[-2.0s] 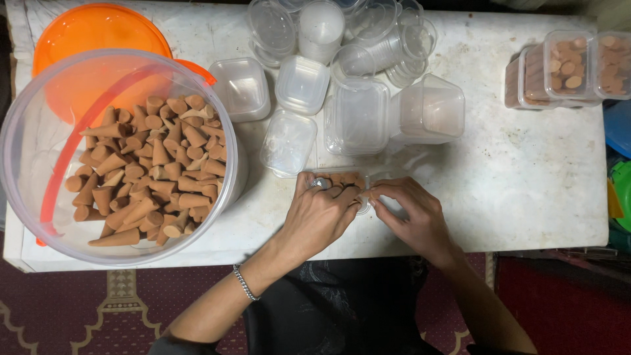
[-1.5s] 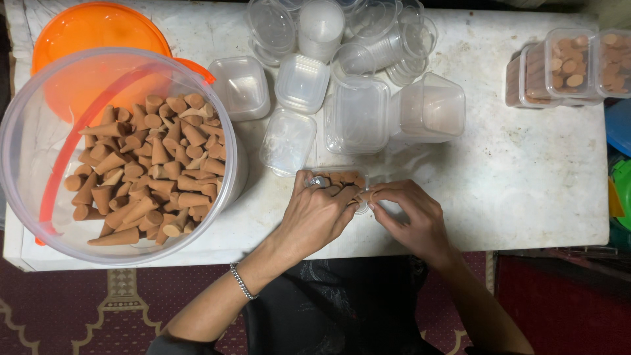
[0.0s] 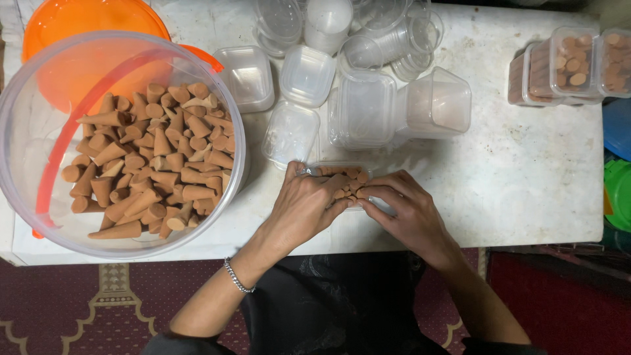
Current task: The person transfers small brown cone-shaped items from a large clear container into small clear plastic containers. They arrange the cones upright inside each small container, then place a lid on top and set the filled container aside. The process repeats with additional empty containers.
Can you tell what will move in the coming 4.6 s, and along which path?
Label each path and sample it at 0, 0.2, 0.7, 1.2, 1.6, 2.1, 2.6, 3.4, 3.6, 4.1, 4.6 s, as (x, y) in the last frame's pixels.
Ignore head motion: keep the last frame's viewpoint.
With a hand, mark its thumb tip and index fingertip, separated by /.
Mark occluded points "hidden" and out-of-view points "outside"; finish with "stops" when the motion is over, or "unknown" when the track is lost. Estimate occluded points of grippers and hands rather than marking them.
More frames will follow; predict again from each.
small brown cone: hidden hidden hidden hidden hidden hidden hidden hidden hidden (364, 192) (388, 192)
left hand: (347, 203)/(343, 190) (347, 204)/(341, 196) (331, 183)/(335, 188) (313, 184)/(318, 172) (312, 181)/(315, 182) (312, 181)/(314, 183) (313, 181)/(319, 177) (312, 183)/(316, 184) (329, 196)/(333, 187) (360, 209)/(353, 178) (369, 232)/(364, 208)
right hand: (363, 197)/(360, 193) (364, 196)/(361, 191) (365, 195)/(362, 194) (355, 188)/(359, 191) (352, 196)/(361, 204) (357, 198)/(361, 207) (354, 198)/(362, 199) (377, 202)/(361, 205) (383, 200)/(362, 198) (362, 211)/(361, 192) (388, 194)/(393, 186)

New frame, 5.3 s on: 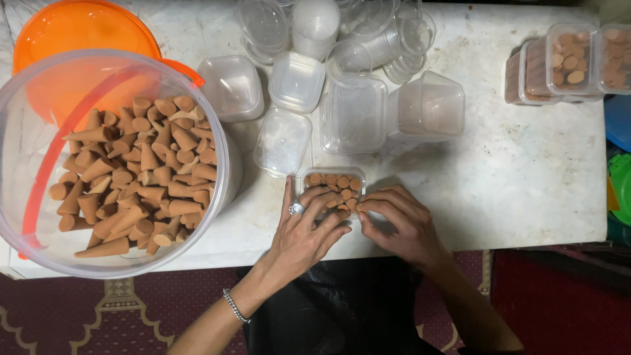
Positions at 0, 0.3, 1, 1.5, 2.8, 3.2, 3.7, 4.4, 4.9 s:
small brown cone: (357, 209) (354, 208) (351, 197) hidden hidden hidden hidden hidden hidden
left hand: (352, 228)/(347, 217) (336, 220)/(335, 207) (349, 224)/(349, 211) (333, 214)/(336, 198) (321, 209)/(317, 200) (346, 202)/(337, 188) (340, 199)/(340, 181) (338, 187)/(337, 174) (333, 177)/(336, 174)
right hand: (359, 211)/(359, 211) (359, 207)/(360, 202) (367, 216)/(349, 200) (378, 209)/(362, 195) (371, 205)/(354, 197) (367, 198)/(356, 189) (367, 204)/(350, 190) (368, 203)/(352, 190) (370, 207)/(345, 195)

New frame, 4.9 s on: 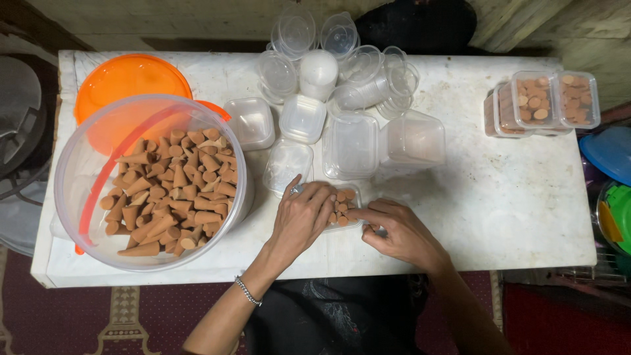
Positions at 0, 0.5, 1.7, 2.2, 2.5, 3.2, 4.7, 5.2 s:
left hand: (333, 198)/(336, 196) (339, 206)/(335, 196) (342, 204)/(334, 195) (340, 209)/(338, 201) (359, 225)/(355, 216) (349, 223)/(346, 215) (333, 219)/(352, 202) (346, 214)/(352, 203)
right hand: (366, 224)/(344, 213) (372, 204)/(364, 203) (345, 217)/(356, 219) (367, 212)/(373, 207) (364, 211)/(372, 206) (348, 210)/(356, 208) (354, 233)/(353, 208) (362, 230)/(346, 220)

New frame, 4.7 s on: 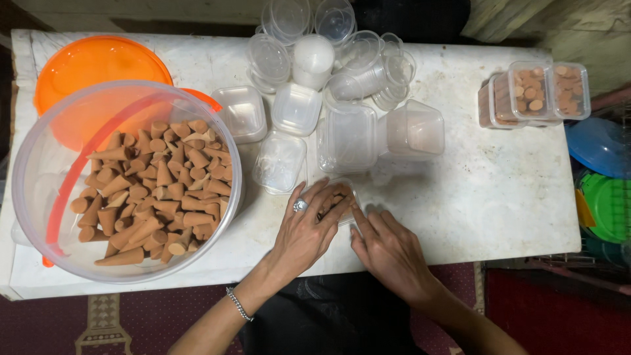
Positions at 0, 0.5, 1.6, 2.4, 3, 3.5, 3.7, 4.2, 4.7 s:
left hand: (332, 215)/(352, 196) (345, 209)/(351, 198) (354, 211)/(351, 197) (354, 216)/(354, 201) (323, 217)/(308, 182) (336, 237)/(330, 222) (343, 239)/(338, 223) (338, 232)/(322, 199) (325, 229)/(306, 187)
right hand: (354, 229)/(353, 202) (362, 225)/(345, 215) (361, 213)/(367, 204) (361, 210)/(358, 209) (355, 201)/(357, 176) (355, 206)/(348, 205) (352, 209)/(345, 210) (358, 199)/(353, 185) (363, 200)/(360, 189)

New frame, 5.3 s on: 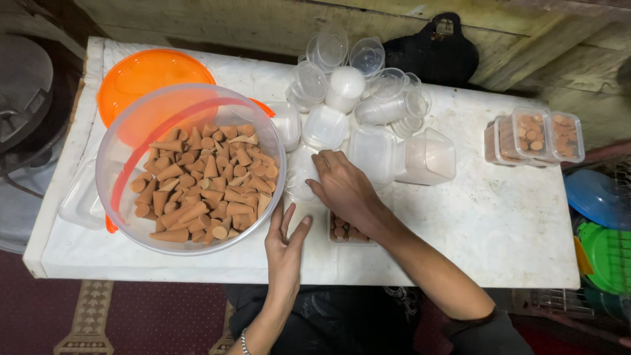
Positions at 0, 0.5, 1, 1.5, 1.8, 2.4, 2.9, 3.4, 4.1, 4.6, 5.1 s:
clear rectangular plastic lid: (304, 176) (306, 178) (305, 187) (339, 206) (359, 217) (356, 221) (358, 221) (356, 224) (354, 234) stops
left hand: (308, 218)/(280, 194) (303, 225)/(283, 199) (297, 233)/(275, 206) (322, 234)/(299, 200) (334, 231)/(328, 202) (336, 237)/(329, 212) (355, 236)/(342, 196) (355, 243)/(341, 202) (336, 223)/(337, 209) (347, 223)/(341, 198) (357, 256)/(355, 216)
right hand: (310, 183)/(317, 161) (303, 200)/(317, 174) (314, 170)/(316, 167) (362, 205)/(362, 174) (369, 246)/(380, 185) (365, 253)/(369, 200) (367, 251)/(368, 201) (361, 257)/(367, 191) (352, 269)/(367, 218) (341, 261)/(356, 207) (358, 245)/(365, 208)

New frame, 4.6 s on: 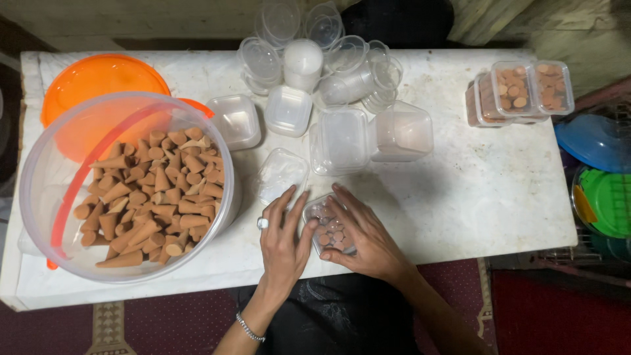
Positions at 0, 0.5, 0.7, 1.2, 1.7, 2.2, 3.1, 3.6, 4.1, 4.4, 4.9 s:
small clear plastic container of cones: (332, 226) (332, 226) (332, 227) (333, 231) (332, 229) (335, 229) (335, 228) (336, 229) (366, 217) (401, 208) (454, 187)
clear rectangular plastic lid: (331, 224) (332, 222) (331, 224) (331, 229) (329, 227) (333, 227) (334, 224) (334, 227) (373, 212) (413, 203) (471, 179)
left hand: (317, 218)/(308, 192) (335, 249)/(326, 208) (335, 247)/(328, 210) (319, 238)/(326, 210) (328, 229)/(316, 200) (334, 237)/(319, 202) (321, 224)/(330, 200) (313, 225)/(305, 203) (356, 215)/(352, 193) (403, 211)/(389, 176) (468, 188)/(455, 155)
right hand: (318, 256)/(327, 198) (334, 237)/(336, 198) (333, 237)/(335, 198) (335, 244)/(339, 205) (341, 230)/(341, 195) (352, 225)/(342, 197) (348, 208)/(346, 206) (340, 246)/(348, 204) (358, 241)/(391, 214) (399, 227)/(428, 207) (455, 204)/(487, 187)

